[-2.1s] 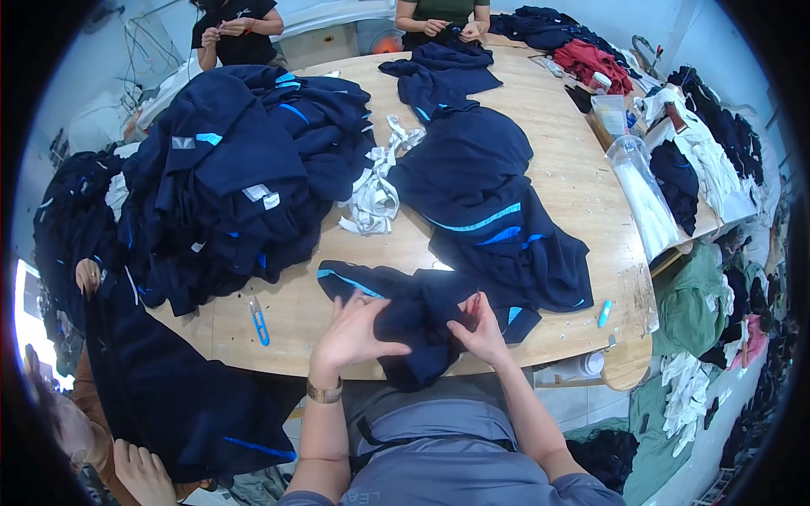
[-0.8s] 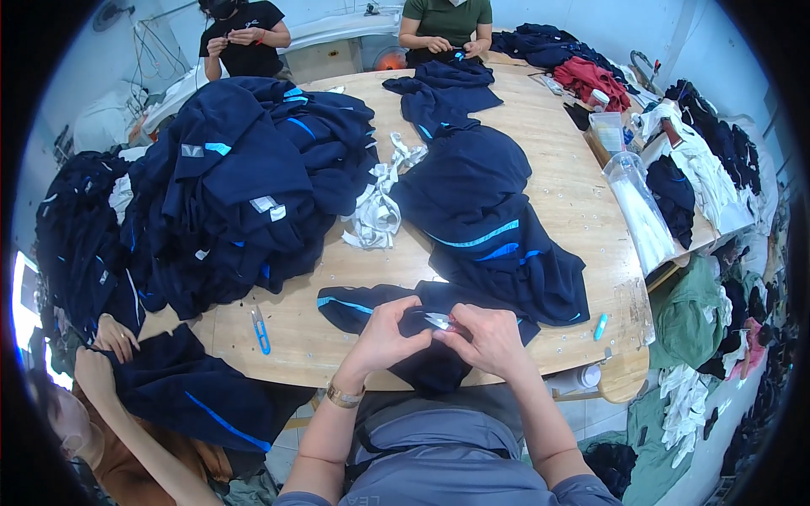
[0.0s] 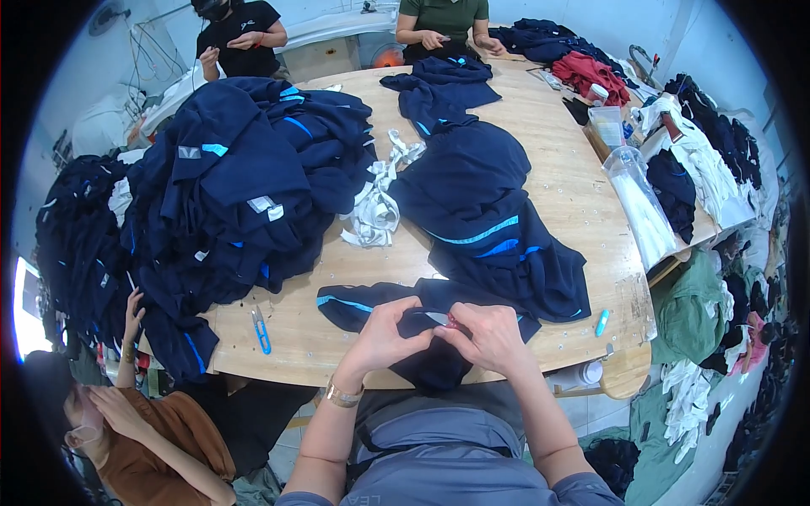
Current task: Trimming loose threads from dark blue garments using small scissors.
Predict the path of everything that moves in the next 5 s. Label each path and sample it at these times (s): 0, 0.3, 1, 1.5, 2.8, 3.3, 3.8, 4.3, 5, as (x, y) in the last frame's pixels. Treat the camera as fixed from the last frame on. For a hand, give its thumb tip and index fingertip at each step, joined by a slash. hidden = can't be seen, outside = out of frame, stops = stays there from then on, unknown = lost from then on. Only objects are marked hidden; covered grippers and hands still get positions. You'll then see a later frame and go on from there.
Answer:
navy garment with light blue trim: (428, 331) (433, 328) (440, 326) (432, 339) (430, 348) (431, 352) (427, 347) stops
red-handled thread snips: (445, 321) (480, 297) (504, 276) (500, 305) (493, 289) (476, 294) (495, 306) (470, 315) (464, 322)
left hand: (431, 334)/(423, 323) (422, 322)/(418, 309) (411, 336)/(404, 287) (428, 321)/(429, 312) (433, 332)/(432, 309) (432, 339)/(432, 306) (434, 338)/(435, 325) stops
right hand: (440, 333)/(462, 327) (461, 311)/(474, 312) (478, 292)/(495, 294) (462, 305)/(490, 300) (447, 323)/(474, 313) (445, 323)/(465, 314) (451, 320)/(477, 315) (457, 327)/(479, 321) (456, 333)/(480, 324)

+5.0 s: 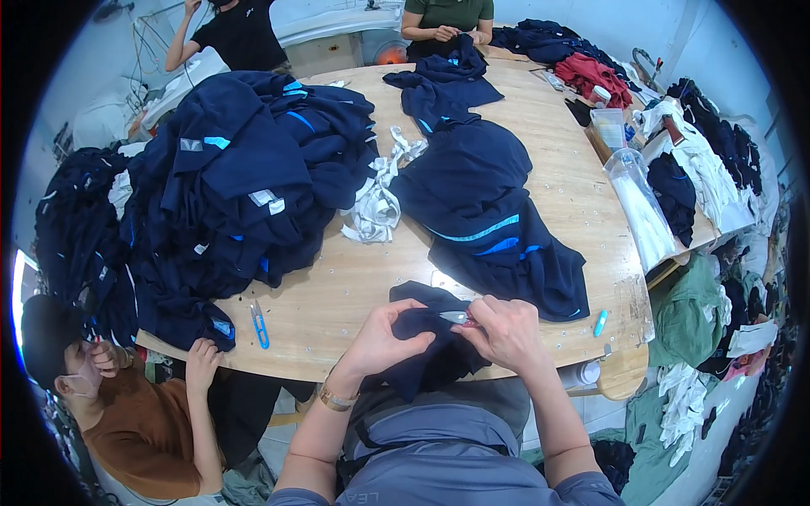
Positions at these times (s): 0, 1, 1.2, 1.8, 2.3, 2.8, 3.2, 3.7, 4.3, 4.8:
red-handled thread snips: (463, 319) (459, 323) (457, 324) (458, 328) (452, 326) (489, 299) (459, 318) (483, 309) (481, 322) (512, 295)
left hand: (432, 339)/(433, 323) (436, 337)/(434, 320) (435, 335)/(432, 317) (433, 326)/(428, 308) (434, 326)/(428, 308) (429, 324)/(425, 306) (430, 327)/(429, 309) (429, 329)/(426, 310) (402, 327)/(400, 310) (422, 323)/(432, 303)
right hand: (455, 330)/(479, 321) (452, 335)/(477, 326) (451, 335)/(477, 328) (446, 342)/(471, 339) (441, 337)/(468, 337) (471, 309)/(482, 312) (433, 318)/(441, 296) (462, 307)/(469, 293) (464, 322)/(474, 315) (489, 301)/(482, 302)

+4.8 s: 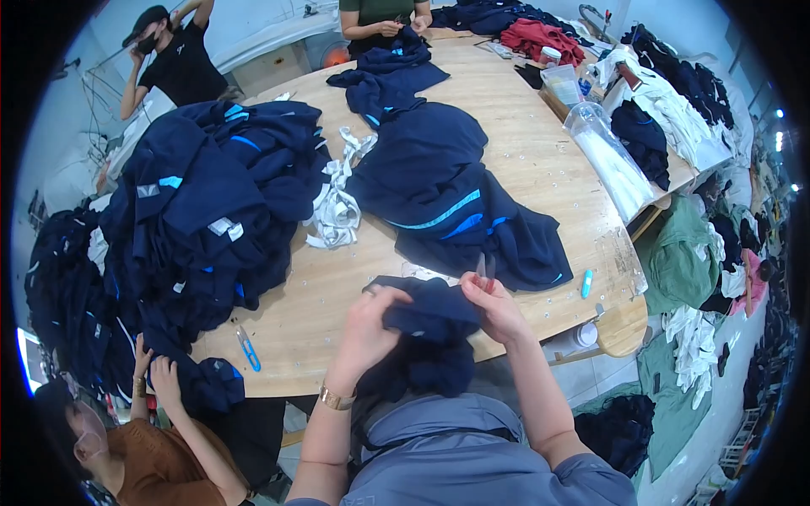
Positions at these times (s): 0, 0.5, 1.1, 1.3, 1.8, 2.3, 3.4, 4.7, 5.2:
navy garment with light blue trim: (424, 334) (415, 322) (393, 309) (393, 309) (393, 309) (393, 309) (393, 309) (395, 308) (375, 293)
red-handled thread snips: (485, 275) (498, 251) (475, 301) (477, 303) (525, 276) (569, 248) hidden (471, 310) (410, 263)
left hand: (399, 319)/(404, 297) (365, 324)/(355, 290) (510, 467)/(522, 478) (533, 332)/(535, 338) (263, 287)/(269, 281) (126, 357)/(130, 343) (424, 227)/(433, 232) (370, 267)/(362, 255) (340, 268)/(341, 248)
right hand: (462, 285)/(456, 286) (488, 254)/(480, 253) (471, 296)/(474, 295) (467, 299)/(470, 296) (479, 286)/(479, 288) (565, 232)/(555, 235) (467, 292)/(472, 288) (454, 299)/(460, 297) (389, 262)/(382, 250)

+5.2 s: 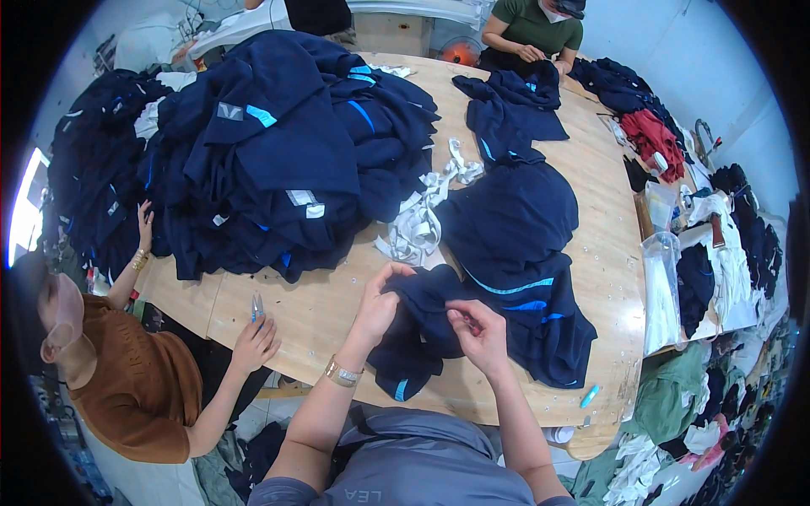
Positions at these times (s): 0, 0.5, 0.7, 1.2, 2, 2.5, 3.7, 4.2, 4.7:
red-handled thread snips: (471, 324) (496, 303) (482, 302) (471, 317) (479, 304) (497, 321) (458, 339) (467, 341) (484, 325)
left hand: (402, 293)/(412, 275) (446, 324)/(440, 296) (445, 323)/(441, 316) (438, 313)/(437, 315) (448, 324)/(446, 307) (441, 331)/(437, 295) (445, 351)/(451, 300) (453, 356)/(459, 301) (453, 356)/(460, 298)
right hand: (453, 313)/(452, 299) (481, 296)/(475, 304) (468, 294)/(463, 308) (449, 300)/(452, 291) (453, 306)/(455, 308) (483, 320)/(484, 318) (455, 349)/(469, 338) (461, 352)/(477, 342) (476, 341)/(490, 331)

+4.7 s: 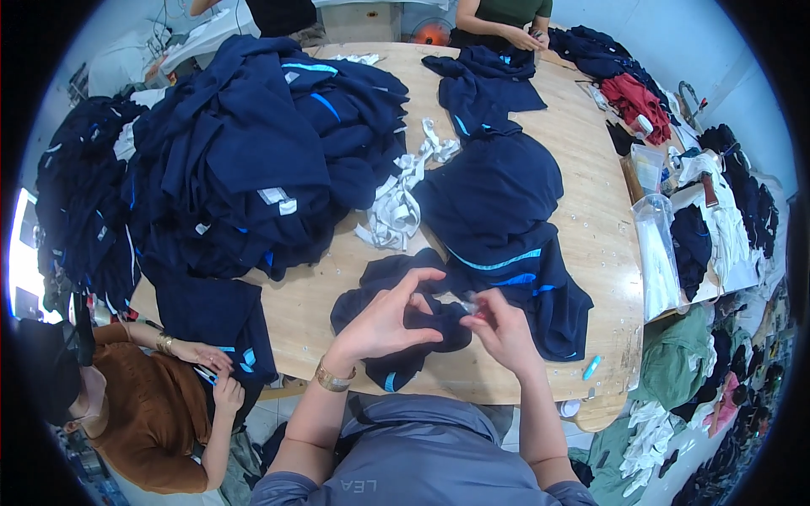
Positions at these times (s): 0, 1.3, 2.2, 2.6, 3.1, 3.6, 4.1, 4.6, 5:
red-handled thread snips: (471, 306) (481, 291) hidden hidden (462, 321) (510, 329) (504, 348) (515, 349) (515, 349)
left hand: (441, 341)/(442, 280) (376, 275)/(366, 258) outside outside (460, 314)/(463, 239) (447, 354)/(481, 263) (411, 335)/(430, 290) (438, 326)/(429, 285) (434, 324)/(429, 308)
right hand: (464, 323)/(478, 311) (470, 281)/(480, 283) (454, 314)/(458, 306) (449, 323)/(461, 324) (445, 329)/(465, 340) (499, 330)/(511, 332) (505, 347)/(515, 342) (640, 420)/(655, 421) (695, 459)/(690, 461)

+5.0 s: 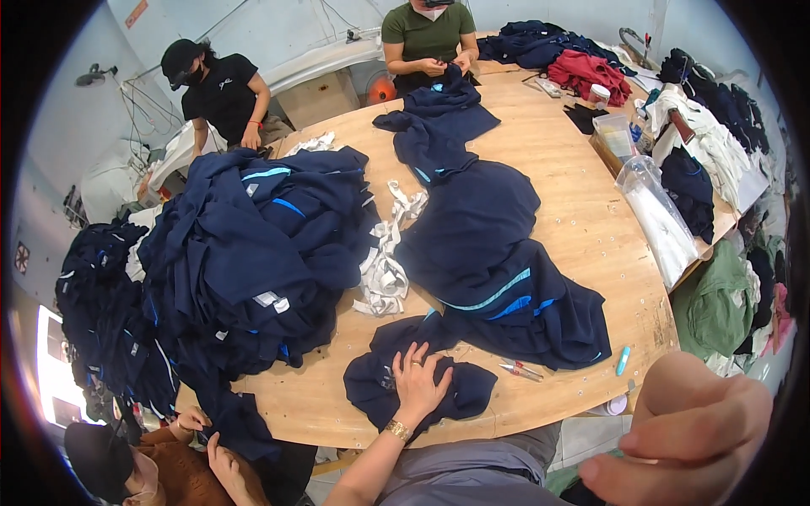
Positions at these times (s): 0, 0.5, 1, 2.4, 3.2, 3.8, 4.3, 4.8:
red-handled thread snips: (520, 371) (520, 371) (520, 371) (520, 371) (522, 370) (540, 360) (499, 367) (486, 352)
left hand: (449, 370)/(440, 356) (450, 368)/(439, 357) (453, 366)/(443, 357) (455, 370)/(444, 357) (343, 351)/(342, 350) (427, 371)/(426, 369) (419, 391)/(397, 370) (400, 379)/(388, 364)

